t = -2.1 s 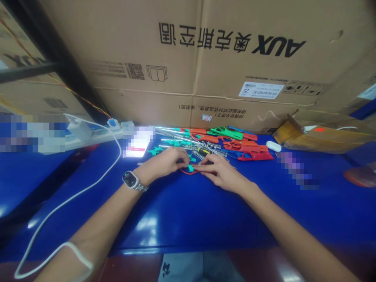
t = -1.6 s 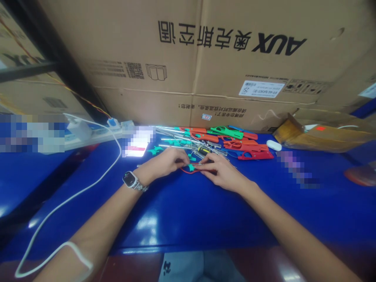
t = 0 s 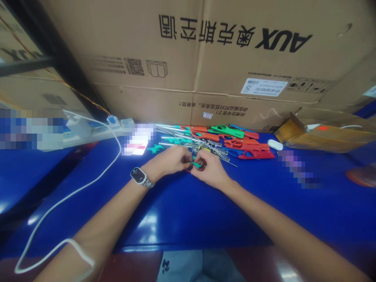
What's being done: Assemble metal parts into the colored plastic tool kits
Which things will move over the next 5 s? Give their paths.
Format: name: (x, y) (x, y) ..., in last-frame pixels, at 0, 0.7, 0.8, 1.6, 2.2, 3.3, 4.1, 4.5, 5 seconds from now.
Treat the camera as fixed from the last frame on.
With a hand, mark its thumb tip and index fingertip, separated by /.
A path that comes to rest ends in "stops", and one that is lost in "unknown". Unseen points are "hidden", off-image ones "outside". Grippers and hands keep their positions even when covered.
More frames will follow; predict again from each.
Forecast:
orange lighter body with green trigger and metal tube: (197, 165) (196, 167) (196, 166) (196, 169) (195, 168) (198, 167) (198, 170) (200, 173) (198, 175)
left hand: (188, 165)/(189, 166) (189, 163)/(190, 166) (188, 163)/(189, 167) (192, 163)/(191, 166) (191, 163)/(191, 166) (189, 163)/(191, 167) (190, 171)/(188, 171) (192, 177)/(189, 178) (192, 177)/(190, 178)
right hand: (195, 168)/(198, 166) (196, 168)/(198, 167) (196, 168)/(198, 167) (194, 168)/(198, 170) (196, 168)/(195, 169) (202, 172)/(198, 162) (205, 172)/(198, 169) (204, 177)/(200, 174) (202, 177)/(201, 175)

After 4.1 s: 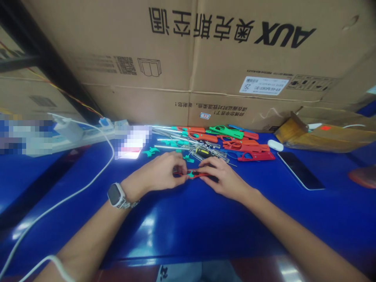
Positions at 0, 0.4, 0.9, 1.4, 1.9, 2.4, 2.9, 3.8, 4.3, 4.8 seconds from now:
left hand: (186, 176)/(185, 176) (189, 181)/(186, 183) (188, 182)/(187, 182) (189, 180)/(183, 173) (177, 170)/(178, 172) (179, 167)/(179, 172) (182, 168)/(181, 173) (186, 168)/(185, 172) (186, 173)/(185, 174) (184, 169)/(183, 173)
right hand: (202, 177)/(195, 173) (201, 182)/(197, 178) (199, 182)/(198, 179) (201, 176)/(198, 173) (201, 175)/(197, 172) (201, 175)/(197, 174) (201, 176)/(198, 175) (198, 180)/(193, 176) (198, 180)/(201, 180) (199, 181)/(196, 178)

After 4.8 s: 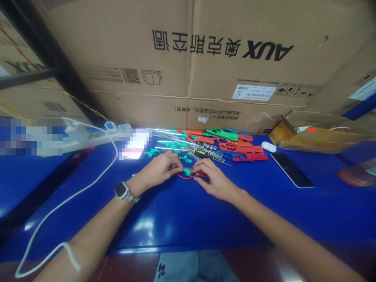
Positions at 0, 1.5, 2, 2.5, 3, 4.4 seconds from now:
left hand: (182, 168)/(181, 172) (186, 175)/(186, 172) (187, 170)/(187, 173) (186, 168)/(184, 175) (191, 167)/(187, 173) (183, 171)/(184, 172)
right hand: (196, 179)/(192, 176) (194, 175)/(197, 176) (195, 171)/(197, 172) (193, 169)/(196, 170) (193, 168)/(195, 163) (194, 173)/(199, 172)

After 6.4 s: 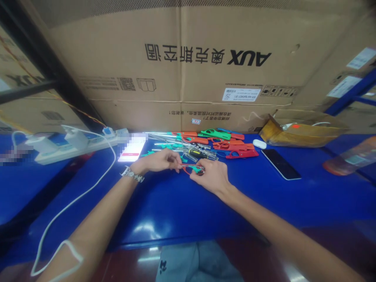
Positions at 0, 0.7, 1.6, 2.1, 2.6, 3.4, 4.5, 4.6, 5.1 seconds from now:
orange lighter body with green trigger and metal tube: (195, 169) (214, 158) (216, 158) (220, 155) (219, 154) (189, 156) stops
orange plastic cover half: hidden hidden hidden (234, 146) (232, 139) (190, 152) (194, 154) stops
left hand: (181, 169)/(181, 170) (206, 149)/(199, 132) (217, 153)/(213, 155) (219, 147)/(214, 150) (214, 145)/(210, 147) (187, 149)/(186, 149) (183, 142)/(185, 145) (184, 143)/(185, 145) (182, 145)/(183, 142)
right hand: (194, 171)/(197, 169) (212, 160)/(215, 163) (212, 161)/(218, 151) (232, 143)/(226, 141) (226, 142)/(226, 136) (189, 159)/(189, 151) (193, 159)/(195, 155) (193, 160)/(196, 156) (193, 158)/(197, 162)

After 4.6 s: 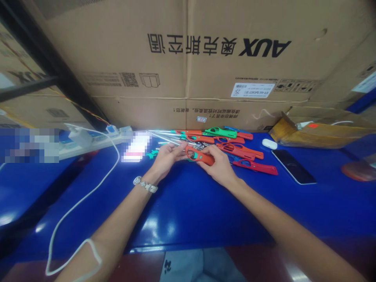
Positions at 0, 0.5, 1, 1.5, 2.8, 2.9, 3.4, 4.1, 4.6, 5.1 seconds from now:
orange lighter body with green trigger and metal tube: (197, 157) (196, 156) (195, 156) (193, 157) (189, 155) (190, 155) (191, 158) (193, 157) (195, 155) (197, 156)
orange plastic cover half: (199, 155) (199, 155) (198, 156) (196, 157) (189, 154) (190, 154) (190, 158) hidden hidden hidden
left hand: (189, 144)/(190, 145) (188, 145)/(188, 142) (188, 145)/(189, 144) (186, 143)/(188, 141) (194, 157)/(195, 154) (195, 157)/(197, 152) (201, 160)/(204, 160) (199, 159)/(201, 154) (200, 159)/(199, 156) (200, 160)/(198, 160)
right hand: (198, 161)/(202, 157) (199, 160)/(202, 163) (198, 161)/(200, 163) (197, 163)/(198, 164) (198, 146)/(199, 152) (199, 146)/(200, 150) (203, 147)/(203, 151) (206, 145)/(205, 150) (208, 143)/(206, 150) (210, 142)/(205, 150)

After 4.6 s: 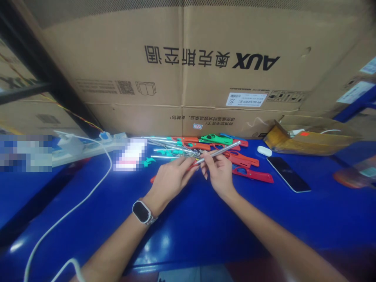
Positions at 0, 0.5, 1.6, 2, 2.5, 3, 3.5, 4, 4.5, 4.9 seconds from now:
orange lighter body with green trigger and metal tube: (192, 164) (193, 165) (186, 173) (189, 174) (190, 166) (189, 163) (190, 165) (191, 166) (193, 179) (180, 178)
orange plastic cover half: hidden hidden (188, 179) (191, 179) (192, 168) (191, 164) (191, 166) (193, 168) (195, 185) (181, 183)
left hand: (196, 168)/(195, 164) (196, 169)/(195, 168) (187, 148)/(188, 154) (187, 154)/(187, 164) (181, 150)/(188, 151) (183, 152)/(189, 151) (181, 146)/(184, 148) (188, 153)/(192, 151) (190, 155)/(197, 159) (183, 149)/(184, 156)
right hand: (204, 152)/(202, 158) (206, 151)/(202, 159) (184, 168)/(183, 170) (189, 170)/(187, 177) (191, 173)/(187, 170) (189, 168)/(188, 157) (187, 169)/(184, 168) (188, 169)/(184, 166) (187, 168)/(182, 168) (184, 174)/(183, 182)

